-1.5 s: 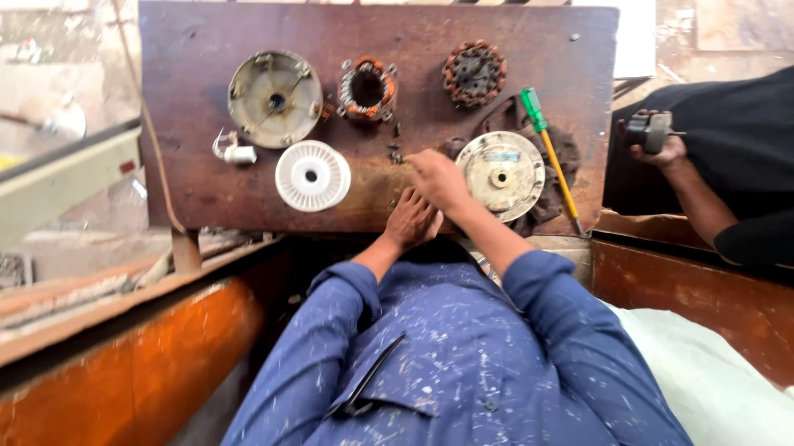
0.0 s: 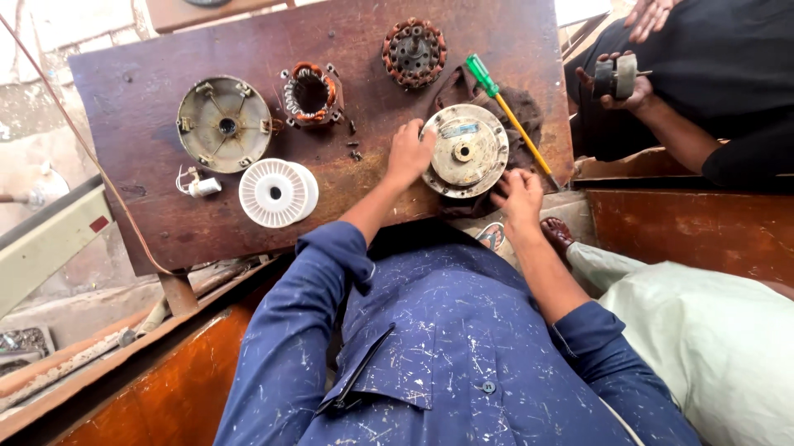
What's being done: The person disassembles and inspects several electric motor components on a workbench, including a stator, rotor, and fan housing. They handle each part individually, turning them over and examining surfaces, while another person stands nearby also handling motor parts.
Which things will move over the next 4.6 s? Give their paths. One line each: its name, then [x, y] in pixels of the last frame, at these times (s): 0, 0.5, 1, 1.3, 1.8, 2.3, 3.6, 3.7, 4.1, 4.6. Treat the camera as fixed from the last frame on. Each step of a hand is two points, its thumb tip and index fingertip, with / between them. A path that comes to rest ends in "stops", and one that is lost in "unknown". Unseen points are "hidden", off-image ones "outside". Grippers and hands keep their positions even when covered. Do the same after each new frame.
left hand: [430, 130]/[420, 122] [441, 173]/[434, 173] [424, 190]/[418, 183] [422, 193]/[416, 181] [422, 192]/[417, 180] [418, 194]/[414, 185] [417, 194]/[413, 188] [418, 194]/[414, 187] [415, 196]/[410, 190] [408, 188]/[404, 182]
right hand: [513, 173]/[511, 171] [511, 124]/[509, 120] [504, 145]/[506, 141] [509, 199]/[507, 195] [520, 192]/[518, 187] [508, 173]/[509, 165] [505, 138]/[503, 131] [505, 137]/[503, 132] [499, 137]/[502, 134] [499, 136]/[509, 135]

